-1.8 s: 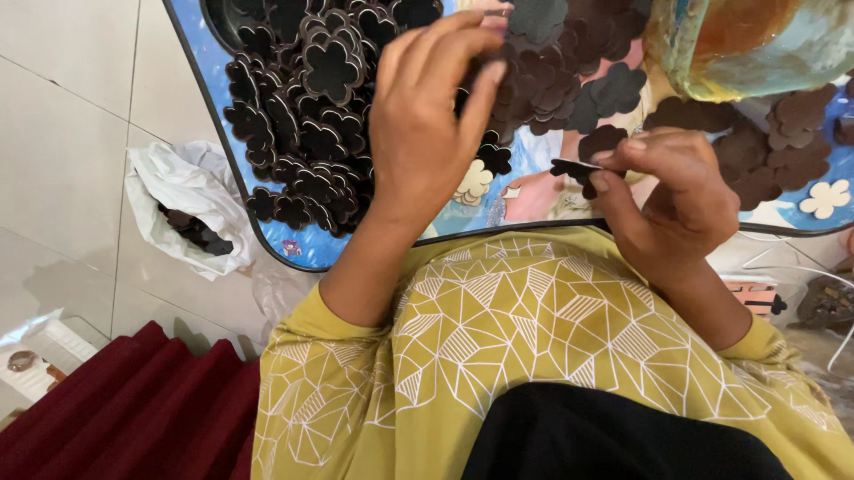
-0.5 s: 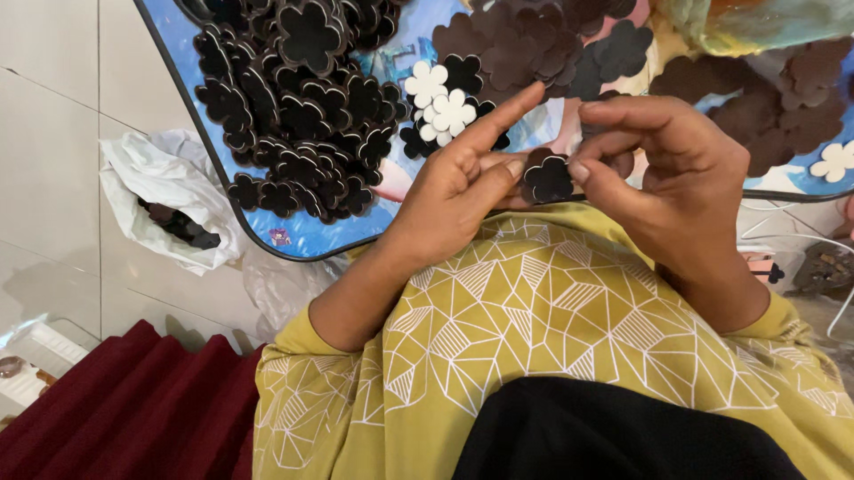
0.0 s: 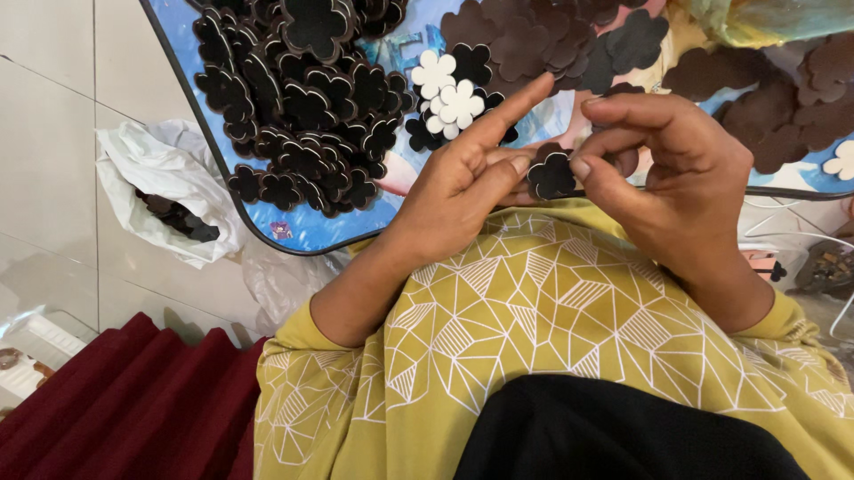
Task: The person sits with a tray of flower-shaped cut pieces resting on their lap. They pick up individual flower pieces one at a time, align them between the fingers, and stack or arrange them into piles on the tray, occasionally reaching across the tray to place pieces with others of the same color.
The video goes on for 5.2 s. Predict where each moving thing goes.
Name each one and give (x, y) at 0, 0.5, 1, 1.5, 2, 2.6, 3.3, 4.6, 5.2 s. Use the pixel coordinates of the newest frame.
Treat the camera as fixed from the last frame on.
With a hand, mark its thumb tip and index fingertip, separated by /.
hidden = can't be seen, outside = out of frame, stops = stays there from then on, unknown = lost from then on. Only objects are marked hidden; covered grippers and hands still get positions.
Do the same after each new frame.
small black flower piece with white back: (551, 176) (549, 173) (545, 174) (550, 168) (550, 169) (551, 157) (565, 159) (563, 160) (551, 170)
brown flower piece: (548, 168) (546, 166) (544, 168) (549, 164) (549, 165) (551, 153) (565, 155) (563, 156) (551, 168)
left hand: (521, 162)/(538, 78) (515, 153)/(534, 74) (520, 151)/(528, 72) (534, 171)/(527, 71) (536, 169)/(528, 67) (546, 172)/(515, 55) (542, 165)/(501, 49) (538, 170)/(508, 64) (538, 166)/(513, 67)
right hand: (582, 162)/(598, 112) (577, 161)/(598, 108) (576, 158)/(590, 107) (582, 154)/(609, 94) (573, 159)/(602, 93) (574, 152)/(602, 90) (580, 155)/(605, 85) (586, 160)/(602, 83) (571, 172)/(596, 93)

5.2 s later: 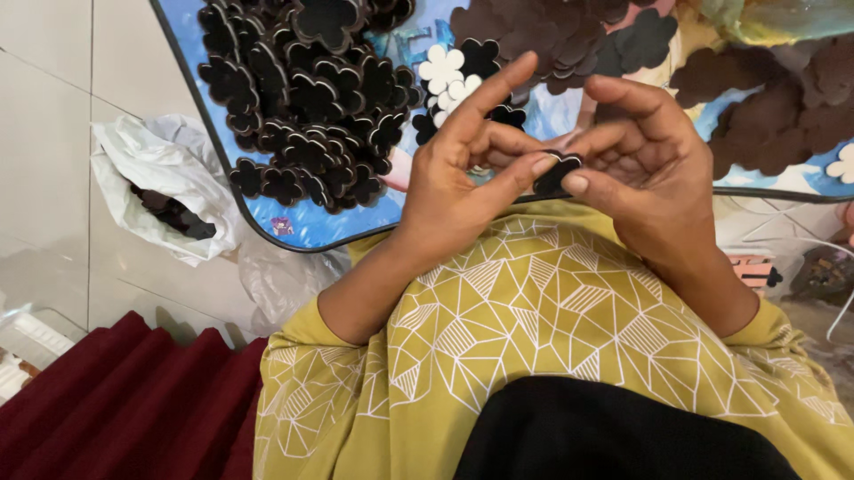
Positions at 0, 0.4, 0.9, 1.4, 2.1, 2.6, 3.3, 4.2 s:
small black flower piece with white back: (555, 173) (551, 164) (467, 117) hidden hidden hidden hidden hidden
brown flower piece: (555, 171) (551, 161) (468, 115) hidden hidden hidden hidden hidden
small black flower piece with white back: (469, 98) (469, 98) (469, 98) (469, 98) (469, 98) (469, 98) (469, 98) (546, 126)
left hand: (543, 169)/(520, 69) (535, 160)/(523, 75) (431, 121)/(402, 46) (270, 40)/outside (503, 102)/(526, 80) (498, 103)/(520, 82) (465, 92)/(465, 58) (521, 139)/(516, 81)
right hand: (575, 176)/(601, 98) (561, 180)/(611, 59) (546, 189)/(620, 36) (707, 89)/outside (713, 63)/outside (717, 57)/outside (708, 133)/(812, 66) (658, 182)/(636, 158)

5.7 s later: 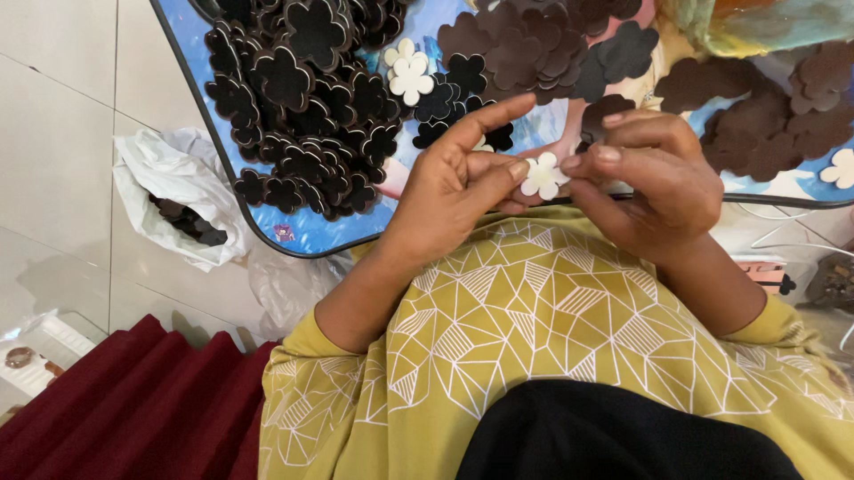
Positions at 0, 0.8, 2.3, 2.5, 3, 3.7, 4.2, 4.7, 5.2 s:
small black flower piece with white back: (543, 176) (603, 165) (565, 174) (566, 175) (568, 194) (562, 198) (559, 200) (559, 197) (559, 186)
brown flower piece: hidden (532, 91) (560, 166) (560, 168) (561, 186) (560, 191) (557, 192) (557, 189) (558, 181)
left hand: (521, 166)/(525, 99) (529, 107)/(521, 85) (531, 160)/(568, 123) (534, 171)/(564, 114) (534, 184)/(559, 111) (532, 190)/(555, 110) (533, 184)/(551, 112) (550, 197)/(549, 103) (541, 187)/(535, 95)
right hand: (570, 171)/(600, 146) (630, 163)/(683, 123) (593, 170)/(629, 96) (597, 170)/(627, 95) (600, 184)/(619, 113) (586, 188)/(605, 116) (585, 193)/(604, 121) (581, 191)/(599, 119) (577, 193)/(613, 109)

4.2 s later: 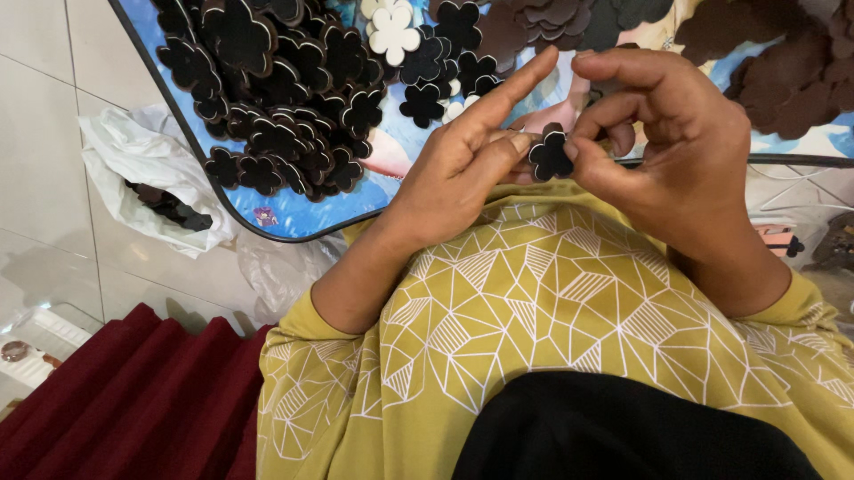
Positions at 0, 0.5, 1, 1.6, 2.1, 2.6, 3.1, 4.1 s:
small black flower piece with white back: (550, 156) (549, 152) (549, 140) (550, 137) (554, 135) (554, 135) (560, 129) (536, 112)
brown flower piece: (547, 148) (547, 144) (548, 135) (550, 134) (554, 130) (553, 131) (559, 125) (530, 121)
left hand: (522, 141)/(538, 59) (540, 153)/(536, 49) (530, 142)/(520, 39) (537, 132)/(506, 33) (537, 128)/(501, 33) (536, 128)/(502, 34) (545, 134)/(504, 25) (508, 149)/(456, 49)
right hand: (577, 146)/(595, 65) (572, 145)/(590, 63) (568, 147)/(605, 50) (566, 138)/(596, 46) (566, 129)/(601, 44) (566, 130)/(601, 46) (574, 122)/(609, 40) (570, 150)/(596, 58)

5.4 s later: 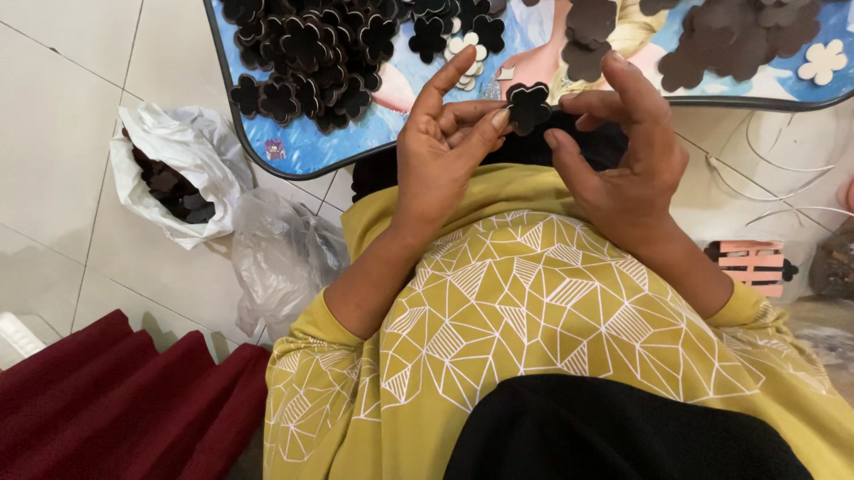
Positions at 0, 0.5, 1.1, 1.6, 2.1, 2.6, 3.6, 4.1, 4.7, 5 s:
small black flower piece with white back: (527, 108) (537, 113) (564, 118) (576, 110) (735, 65) (729, 57) stops
brown flower piece: (527, 104) (535, 110) (543, 111) (493, 85) (346, 86) (339, 106) (442, 116) (420, 97) (411, 92) (411, 92)
small black flower piece with white back: (466, 53) (466, 53) (466, 53) (466, 53) (466, 53) (466, 53) (478, 51) (498, 77) (493, 129) (487, 137)
left hand: (499, 119)/(468, 53) (509, 122)/(480, 55) (519, 135)/(497, 70) (465, 99)/(437, 50) (329, 100)/(295, 67) (318, 120)/(285, 95) (420, 124)/(398, 81) (433, 114)/(405, 71) (462, 147)/(440, 86) (459, 150)/(436, 85)
right hand: (552, 131)/(617, 67) (557, 126)/(617, 70) (569, 130)/(613, 63) (595, 121)/(628, 62) (732, 84)/(795, 38) (780, 107)/(822, 67) (497, 75)/(485, 3) (523, 75)/(523, 38) (506, 136)/(506, 120) (503, 151)/(491, 138)

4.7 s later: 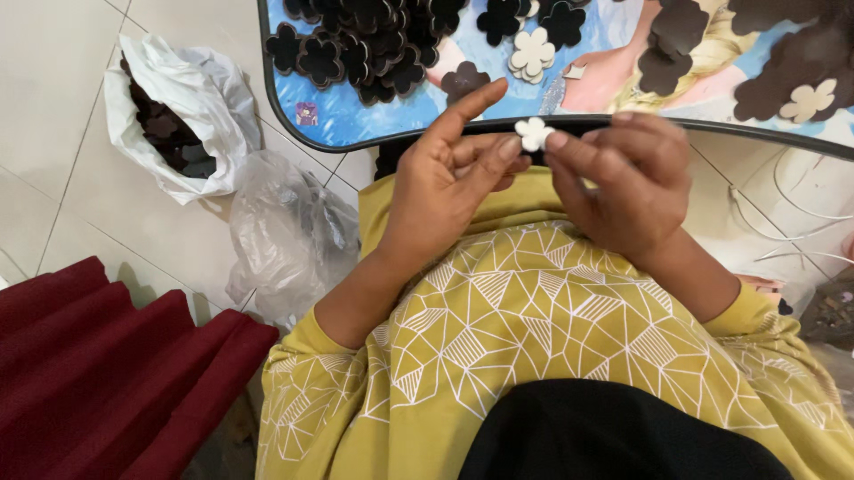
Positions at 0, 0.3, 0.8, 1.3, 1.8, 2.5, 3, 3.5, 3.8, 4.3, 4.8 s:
brown flower piece: (464, 83) (464, 83) (464, 83) (464, 83) (464, 83) (464, 83) (466, 84) (464, 94) (464, 95) (520, 150) (531, 164)
small black flower piece with white back: (534, 133) (524, 141) (522, 142) (518, 141) (532, 176) (548, 135) (540, 136) (543, 133) (544, 131) (548, 161) (533, 171)
left hand: (507, 149)/(492, 81) (501, 152)/(487, 78) (502, 153)/(484, 81) (494, 148)/(476, 78) (511, 170)/(517, 125) (448, 95)/(437, 64) (446, 88)/(434, 77) (446, 96)/(440, 74) (445, 91)/(439, 82) (495, 147)/(493, 142) (503, 161)/(503, 159)
right hand: (554, 145)/(572, 132) (546, 160)/(542, 145) (550, 158)/(523, 141) (593, 139)/(594, 119) (553, 170)/(587, 121) (568, 133)/(601, 90) (564, 134)/(594, 93) (566, 134)/(595, 92) (568, 133)/(596, 90) (576, 157)/(597, 103) (560, 165)/(575, 107)

